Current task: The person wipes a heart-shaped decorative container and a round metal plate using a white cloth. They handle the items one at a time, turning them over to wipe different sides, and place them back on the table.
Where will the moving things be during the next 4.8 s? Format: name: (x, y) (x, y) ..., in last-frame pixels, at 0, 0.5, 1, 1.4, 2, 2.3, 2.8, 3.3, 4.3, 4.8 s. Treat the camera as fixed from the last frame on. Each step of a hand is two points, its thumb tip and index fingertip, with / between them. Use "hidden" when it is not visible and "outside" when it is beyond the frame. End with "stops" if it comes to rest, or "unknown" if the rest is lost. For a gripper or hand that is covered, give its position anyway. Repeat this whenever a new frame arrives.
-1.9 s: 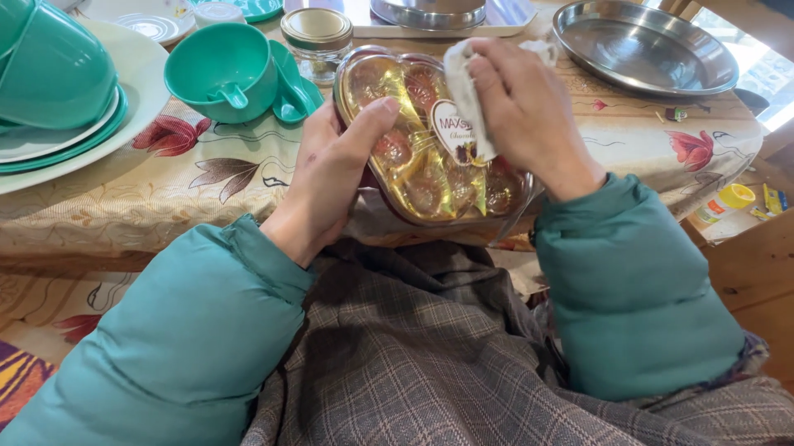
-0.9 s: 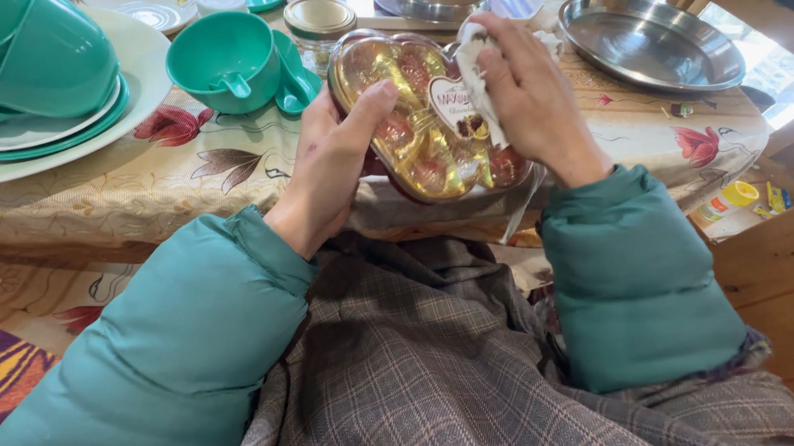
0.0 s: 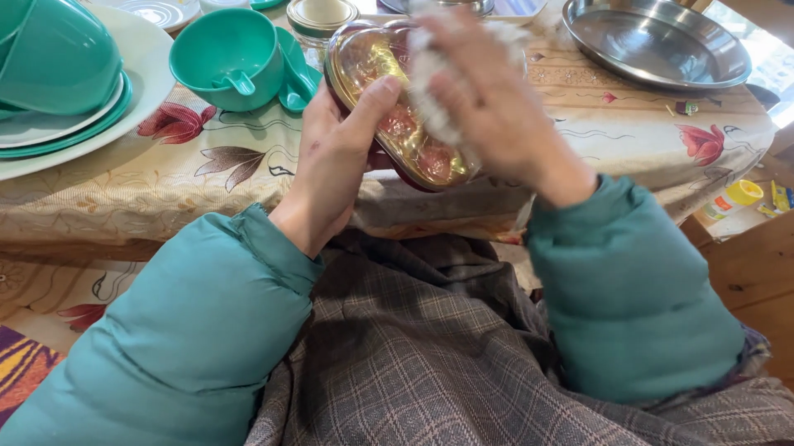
heart-shaped gold chocolate box: (409, 102) (406, 80) (498, 95) (433, 113) (451, 151) (398, 98) (389, 71) (448, 192) (475, 134) (433, 64)
white cloth: (440, 77) (427, 76) (583, 38) (515, 43) (516, 39) (471, 44) (481, 28) (534, 51) (549, 41) (540, 28)
left hand: (393, 81)/(395, 61) (384, 68)/(385, 42) (359, 45)/(422, 56) (376, 56)/(375, 37) (405, 86)/(428, 65) (326, 52)/(364, 58) (313, 26)/(332, 12) (413, 108)/(446, 114) (366, 53)/(401, 63) (327, 51)/(342, 39)
right hand: (434, 74)/(416, 21) (421, 76)/(409, 20) outside (530, 11)/outside (531, 24)/outside (498, 39)/outside (517, 27)/outside (519, 17)/(463, 16) (548, 62)/(528, 28) (550, 29)/outside

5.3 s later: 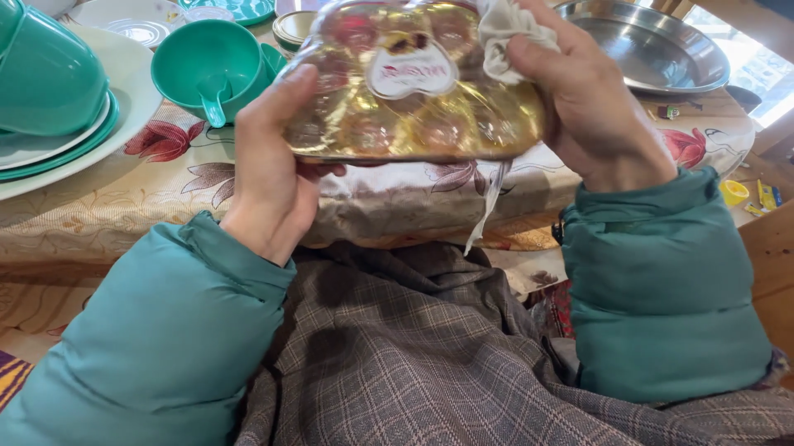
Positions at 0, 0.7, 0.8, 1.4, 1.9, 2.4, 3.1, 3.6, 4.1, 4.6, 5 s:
heart-shaped gold chocolate box: (416, 87) (398, 69) (397, 67) (388, 89) (424, 98) (384, 87) (401, 95) (384, 126) (399, 141) (403, 136) (420, 127)
white cloth: (509, 40) (517, 47) (519, 48) (483, 35) (551, 15) (477, 35) (494, 28) (403, 87) (376, 111) (372, 117) (342, 146)
left hand: (309, 72)/(334, 64) (288, 65)/(305, 63) (300, 67)/(318, 63) (341, 76)/(368, 75) (382, 93)/(393, 109) (348, 82)/(374, 85) (362, 84)/(386, 83) (355, 86)/(375, 93) (316, 65)/(377, 83) (325, 68)/(368, 95) (323, 71)/(344, 111)
right hand: (510, 44)/(486, 13) (509, 41)/(489, 17) (511, 36)/(501, 22) (496, 30)/(480, 80) (558, 1)/outside (468, 44)/(438, 48) (504, 34)/outside (403, 93)/(381, 43) (381, 116)/(369, 48) (377, 115)/(362, 60) (333, 170)/(337, 75)

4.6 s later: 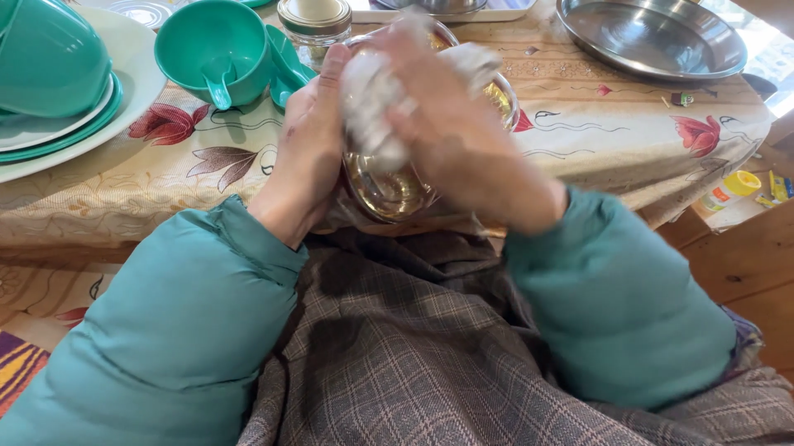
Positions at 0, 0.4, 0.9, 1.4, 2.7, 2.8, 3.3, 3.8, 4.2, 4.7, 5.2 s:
heart-shaped gold chocolate box: (416, 121) (435, 115) (430, 115) (428, 113) (420, 104) (418, 107) (412, 105) (415, 108) (410, 98) (412, 105) (400, 84)
white cloth: (385, 102) (355, 131) (357, 124) (358, 118) (355, 132) (365, 125) (350, 134) (367, 125) (348, 135) (360, 124) (350, 141)
left hand: (337, 49)/(380, 79) (335, 52)/(356, 95) (335, 53)/(357, 92) (338, 54)/(372, 71) (333, 51)/(346, 95) (334, 51)/(355, 95) (327, 49)/(350, 89) (336, 48)/(364, 91) (329, 49)/(369, 70) (334, 49)/(355, 93) (306, 44)/(346, 76)
right hand: (391, 99)/(374, 41) (346, 155)/(349, 57) (343, 147)/(349, 56) (346, 136)/(352, 47) (346, 166)/(351, 66) (357, 146)/(357, 59) (337, 163)/(346, 60) (359, 142)/(359, 55) (334, 168)/(344, 57) (343, 156)/(349, 58) (334, 175)/(340, 66)

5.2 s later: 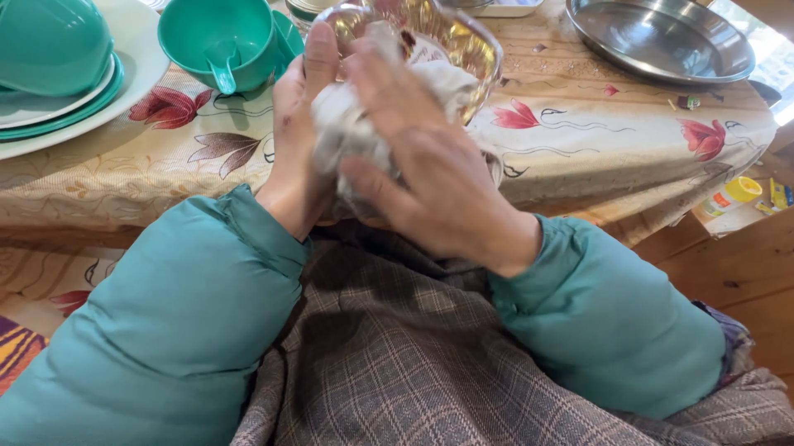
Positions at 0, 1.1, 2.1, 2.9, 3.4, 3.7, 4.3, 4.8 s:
heart-shaped gold chocolate box: (422, 68) (538, 19) (558, 79) stops
white cloth: (360, 130) (576, 65) (641, 79) (752, 78) (553, 171) (491, 191) (469, 115) (459, 94)
round metal plate: (660, 37) (660, 37) (661, 29) (571, 35) (440, 106) (424, 100) (451, 135) (450, 162)
left hand: (319, 28)/(356, 65) (383, 65)/(383, 49) (380, 70)/(394, 67) (298, 28)/(340, 20) (284, 35)/(307, 9) (348, 79)/(317, 19) (384, 110)/(354, 44) (411, 159)/(404, 153)
right hand: (343, 164)/(351, 53) (574, 23)/(575, 19) (632, 93)/(633, 53) (790, 46)/outside (548, 168)/(525, 144) (509, 195)/(464, 174) (483, 119)/(473, 68) (483, 118)/(463, 99)

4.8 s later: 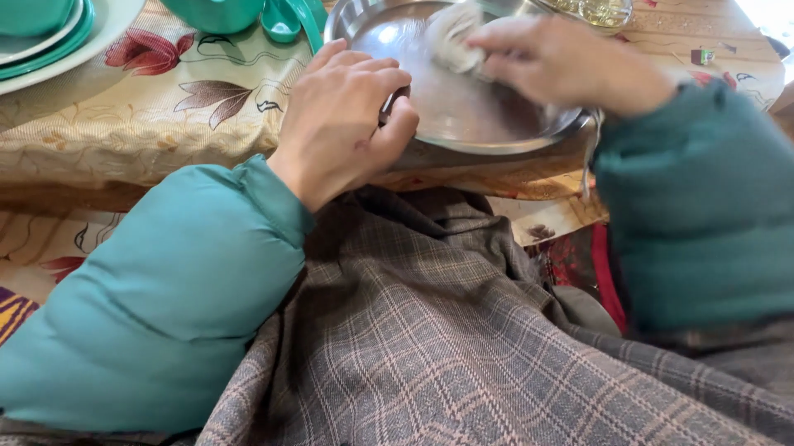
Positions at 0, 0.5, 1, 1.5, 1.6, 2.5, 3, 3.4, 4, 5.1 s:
white cloth: (459, 37) (425, 50) (418, 23) (484, 27) (422, 17) (409, 80) (395, 44) (496, 43) (489, 44) (385, 23)
round metal plate: (459, 72) (452, 61) (445, 63) (444, 55) (438, 57) (439, 48) (428, 52) (433, 50) (439, 50) (433, 42)
left hand: (409, 104)/(401, 99) (391, 102)/(384, 107) (383, 102)/(383, 55) (381, 97)/outside (384, 100)/outside (379, 93)/outside (378, 96)/outside (382, 95)/(379, 37) (379, 101)/(368, 104) (375, 100)/outside
right hand: (484, 63)/(463, 44) (452, 94)/(413, 69) (405, 44)/(401, 30) (497, 18)/outside (445, 16)/(408, 11) (405, 119)/(352, 96) (436, 59)/(342, 31) (531, 48)/(459, 33) (514, 61)/(453, 53) (386, 105)/(324, 75)

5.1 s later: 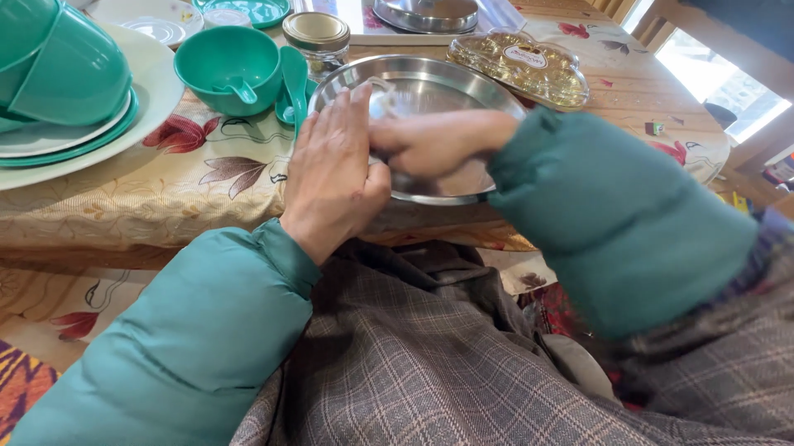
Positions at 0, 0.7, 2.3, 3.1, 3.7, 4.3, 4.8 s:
white cloth: (382, 105) (581, 58) (448, 112) (429, 122) (431, 137) (445, 167) (453, 163)
round metal plate: (422, 124) (455, 127) (438, 153) (426, 141) (422, 149) (419, 149) (416, 145)
left hand: (374, 167)/(368, 85) (425, 188)/(436, 191) (417, 118)/(398, 100) (433, 116)/(419, 91) (435, 135)/(422, 98) (445, 184)/(440, 141) (459, 187)/(450, 148)
right hand: (384, 170)/(330, 146) (606, 28)/(606, 14) (524, 72)/(524, 63) (491, 83)/(465, 84) (492, 81)/(455, 86) (498, 77)/(459, 86) (489, 76)/(460, 83)

